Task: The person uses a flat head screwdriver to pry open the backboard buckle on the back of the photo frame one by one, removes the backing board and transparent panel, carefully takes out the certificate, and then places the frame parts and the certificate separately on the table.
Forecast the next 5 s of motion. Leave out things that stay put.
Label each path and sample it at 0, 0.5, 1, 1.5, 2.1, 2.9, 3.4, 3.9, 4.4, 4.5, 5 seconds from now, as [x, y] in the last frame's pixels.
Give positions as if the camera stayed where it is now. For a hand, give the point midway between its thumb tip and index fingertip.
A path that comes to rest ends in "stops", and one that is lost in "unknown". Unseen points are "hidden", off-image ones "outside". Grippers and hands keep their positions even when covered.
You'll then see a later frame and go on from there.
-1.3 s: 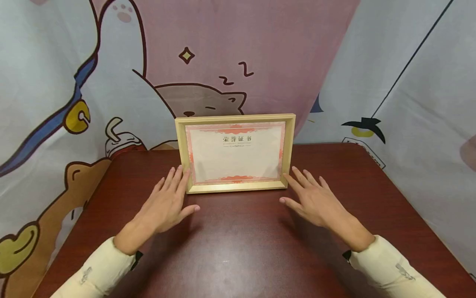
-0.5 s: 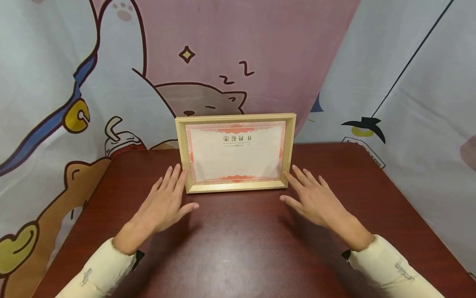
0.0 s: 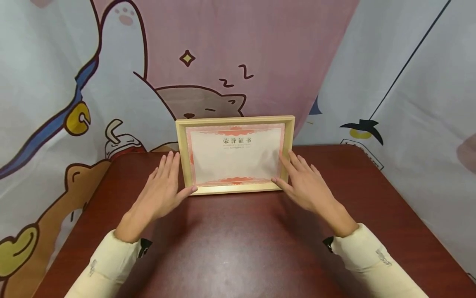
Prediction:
left hand: [191, 170] [179, 154] [183, 150] [189, 149] [194, 149] [191, 149] [191, 149] [191, 148] [192, 150] [192, 150] [195, 158]
right hand: [282, 165] [297, 147] [301, 143] [290, 143] [289, 146] [290, 146] [291, 146] [292, 146] [292, 148] [293, 148] [295, 151]

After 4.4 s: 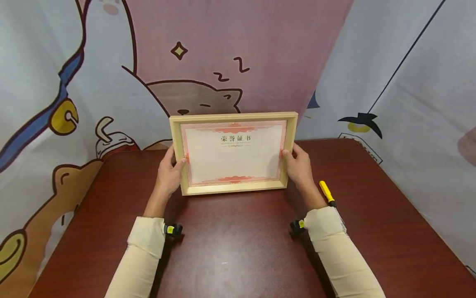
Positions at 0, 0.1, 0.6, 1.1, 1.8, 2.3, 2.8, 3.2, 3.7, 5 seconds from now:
wooden photo frame with certificate: [234, 154] [234, 154] [236, 155] [237, 159] [237, 165] [238, 171] stops
left hand: [187, 148] [187, 148] [190, 156] [190, 163] [190, 167] [183, 158] [178, 155] [176, 154] [177, 159] [185, 175]
right hand: [291, 144] [291, 144] [294, 147] [295, 153] [297, 159] [298, 158] [313, 152] [315, 150] [313, 155] [306, 169]

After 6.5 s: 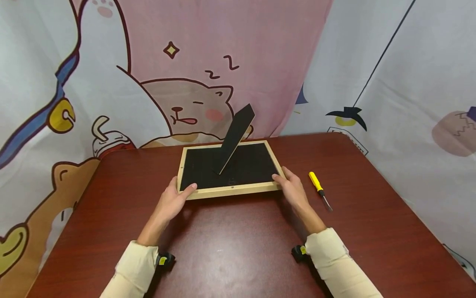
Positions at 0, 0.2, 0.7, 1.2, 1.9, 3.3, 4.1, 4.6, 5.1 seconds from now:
left hand: [189, 179] [190, 182] [192, 184] [193, 187] [194, 191] [201, 188] stops
right hand: [285, 170] [284, 172] [282, 175] [282, 177] [280, 179] [272, 178] stops

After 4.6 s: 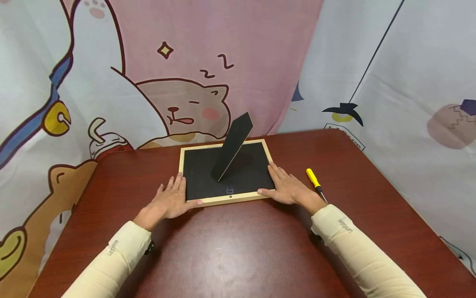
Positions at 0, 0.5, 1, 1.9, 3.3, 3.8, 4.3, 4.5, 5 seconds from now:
wooden photo frame with certificate: [227, 171] [227, 174] [230, 176] [233, 182] stops
left hand: [197, 189] [195, 189] [194, 185] [188, 176] [204, 191] [227, 213] unknown

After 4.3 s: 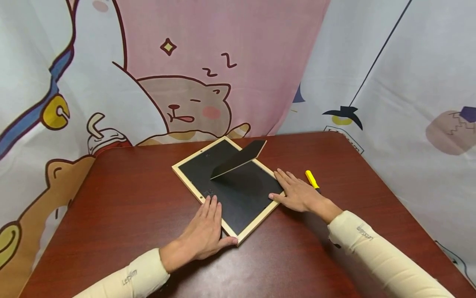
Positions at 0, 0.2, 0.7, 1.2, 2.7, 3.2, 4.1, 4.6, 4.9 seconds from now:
wooden photo frame with certificate: [229, 185] [229, 185] [231, 184] [231, 183] [226, 178] stops
right hand: [278, 184] [278, 186] [279, 193] [274, 206] [267, 204] [267, 198] [246, 154] [252, 169] [256, 179]

